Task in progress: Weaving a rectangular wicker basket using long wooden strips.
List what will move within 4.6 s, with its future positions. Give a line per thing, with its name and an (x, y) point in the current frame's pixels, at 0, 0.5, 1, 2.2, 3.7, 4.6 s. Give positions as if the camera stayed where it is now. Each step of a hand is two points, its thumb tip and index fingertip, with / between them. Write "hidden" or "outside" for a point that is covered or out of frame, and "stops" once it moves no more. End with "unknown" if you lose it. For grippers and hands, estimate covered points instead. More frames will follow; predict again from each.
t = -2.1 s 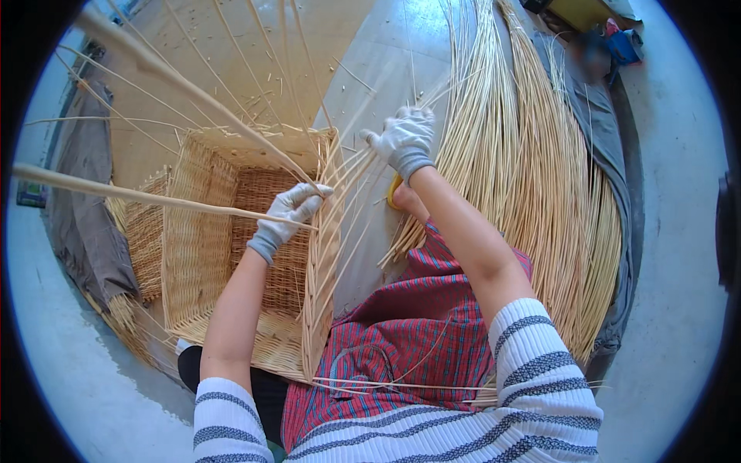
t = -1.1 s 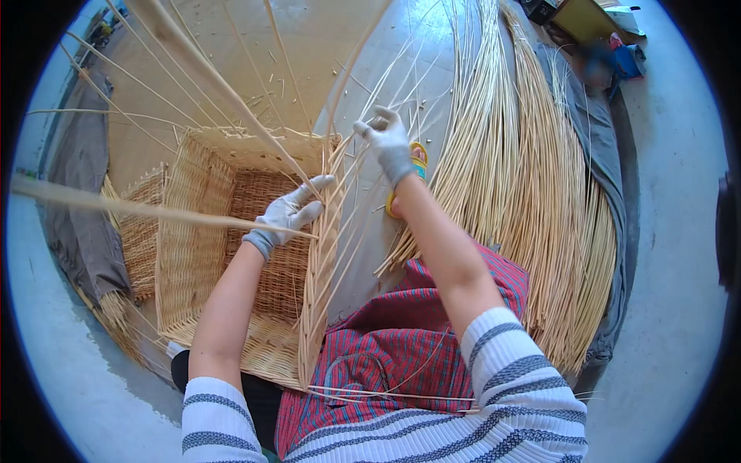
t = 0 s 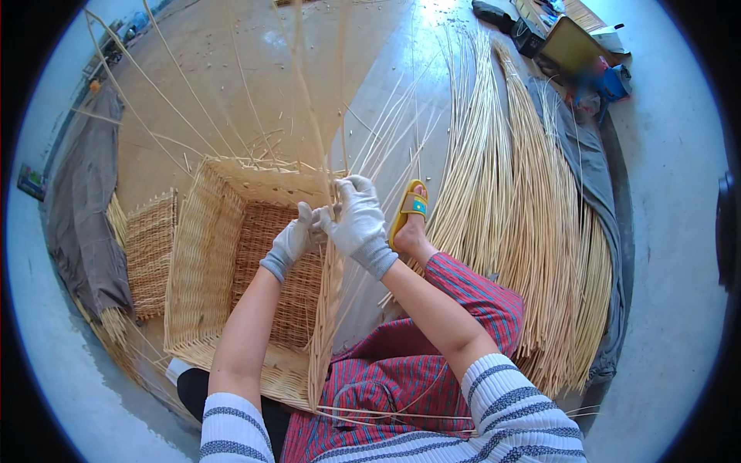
left hand: (320, 215)/(329, 205) (339, 207)/(332, 204) (334, 211)/(337, 201) (344, 208)/(342, 188) (366, 207)/(340, 169) (333, 412)/(338, 413)
right hand: (321, 209)/(344, 173) (365, 140)/(369, 134) (367, 167)/(379, 163) (306, 267)/(333, 256) (362, 142)/(367, 138) (370, 149)/(374, 166)

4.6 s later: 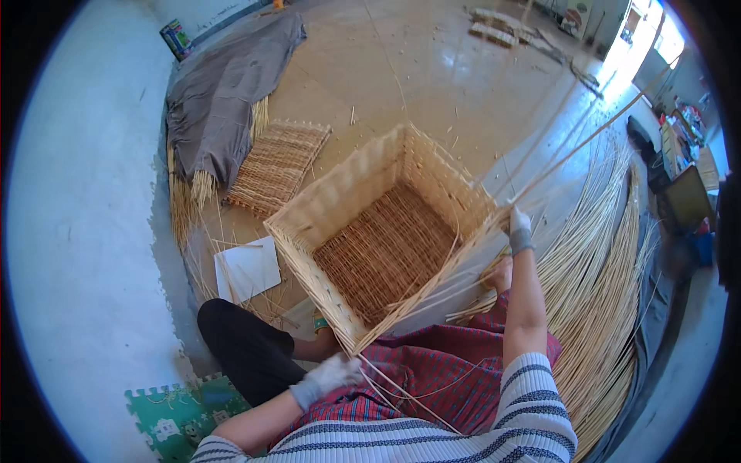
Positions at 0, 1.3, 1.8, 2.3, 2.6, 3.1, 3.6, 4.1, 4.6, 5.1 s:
rectangular wicker basket: (384, 237) (385, 205) (374, 214) (380, 214) (375, 214) (377, 218) (380, 215) (380, 214) stops
left hand: (353, 366)/(355, 370) (282, 201)/(276, 212) (266, 247)/(262, 251) (335, 224)/(334, 199) (407, 274)/(408, 259) (431, 236)/(436, 222) (437, 277)/(446, 271) (429, 285)/(446, 269) (440, 282)/(440, 272) (442, 280)/(441, 270)
right hand: (510, 198)/(505, 212) (494, 229)/(487, 232) (465, 283)/(460, 286) (467, 267)/(463, 270) (458, 267)/(455, 268) (458, 268)/(453, 267) (457, 266)/(450, 266) (468, 300)/(476, 298) (466, 294)/(472, 293) (457, 295)/(453, 300)

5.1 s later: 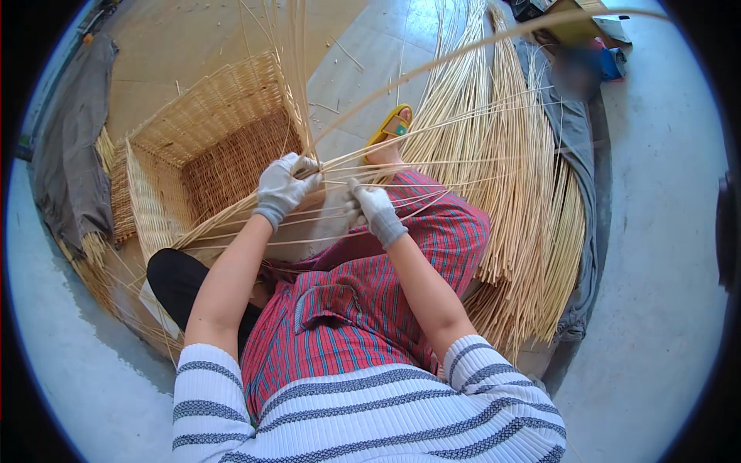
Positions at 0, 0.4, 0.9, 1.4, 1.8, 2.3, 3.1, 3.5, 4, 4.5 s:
rectangular wicker basket: (220, 156) (223, 156) (224, 157) (215, 162) (221, 159) (215, 162) (218, 154) (215, 160) (217, 171) (214, 173)
left hand: (320, 180)/(315, 171) (324, 177)/(311, 170) (323, 184)/(317, 173) (323, 183)/(324, 159) (323, 183)/(320, 159) (311, 204)/(320, 161) (305, 203)/(323, 174) (304, 200)/(320, 176) (309, 219)/(324, 200) (314, 220)/(324, 208)
right hand: (348, 186)/(347, 193) (339, 201)/(332, 193) (325, 155)/(328, 153) (315, 144)/(299, 140) (354, 149)/(359, 138) (329, 168)/(311, 169) (389, 151)/(395, 150) (305, 142)/(278, 127) (352, 159)/(331, 139) (336, 137)/(341, 134)

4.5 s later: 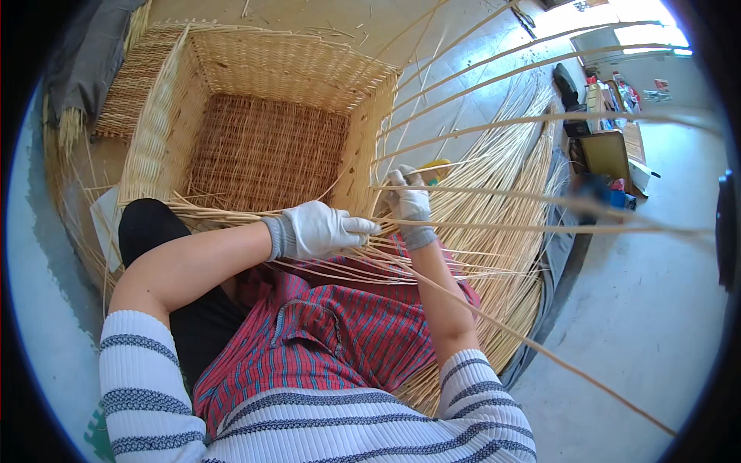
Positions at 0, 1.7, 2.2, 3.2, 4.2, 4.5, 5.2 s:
rectangular wicker basket: (261, 137) (307, 158) (307, 159) (300, 155) (266, 149) (273, 153) (272, 162)
left hand: (344, 247)/(360, 240) (346, 240)/(348, 232) (342, 246)/(352, 215) (344, 245)/(336, 236) (324, 217)/(318, 207) (326, 219)/(335, 191) (331, 216)/(338, 191)
right hand: (396, 174)/(402, 174) (372, 178)/(367, 173) (409, 193)/(408, 179) (341, 209)/(347, 217) (372, 159)/(378, 130) (385, 143)/(380, 136) (359, 303)/(365, 298)

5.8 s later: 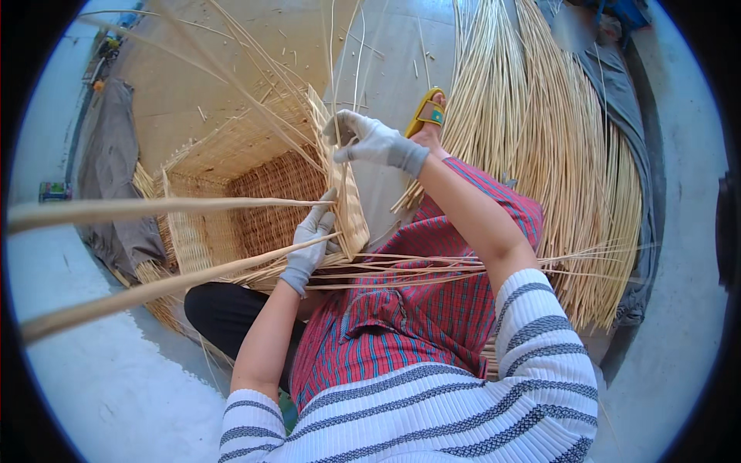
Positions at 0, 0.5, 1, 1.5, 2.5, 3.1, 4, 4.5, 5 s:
rectangular wicker basket: (264, 199) (265, 195) (265, 199) (267, 217) (277, 231) (290, 233) (300, 226) (286, 224) (281, 225)
left hand: (333, 214)/(331, 192) (331, 219)/(330, 189) (332, 223)/(323, 196) (356, 273)/(338, 249) (347, 298)/(326, 283) (334, 282)/(333, 269) (284, 252)/(282, 247) (347, 243)/(335, 220) (350, 242)/(350, 232)
right hand: (332, 163)/(327, 145) (325, 132)/(304, 110) (315, 163)/(322, 163) (335, 181)/(345, 179) (306, 249)/(332, 218) (349, 264)/(319, 231) (264, 214)/(279, 194) (388, 145)/(382, 141) (372, 188)/(379, 171)

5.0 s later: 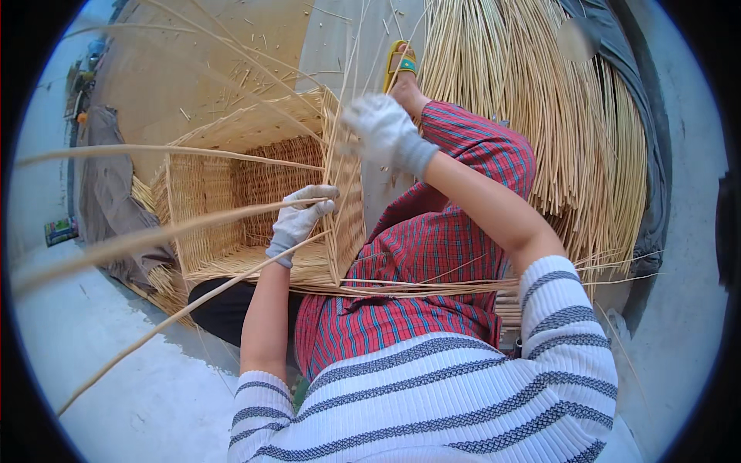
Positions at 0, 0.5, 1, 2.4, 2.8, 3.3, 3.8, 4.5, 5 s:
left hand: (333, 203)/(333, 194) (328, 211)/(332, 193) (326, 207)/(324, 173) (310, 176)/(317, 161) (312, 182)/(314, 171) (331, 170)/(331, 159) (319, 165)/(329, 158) (330, 178)/(333, 148) (330, 170)/(321, 146)
right hand: (344, 144)/(349, 127) (326, 175)/(317, 153) (325, 129)/(319, 117) (297, 189)/(305, 151) (245, 147)/(222, 113) (340, 103)/(353, 90) (330, 141)/(325, 111) (321, 82)/(313, 66) (310, 122)/(326, 119)

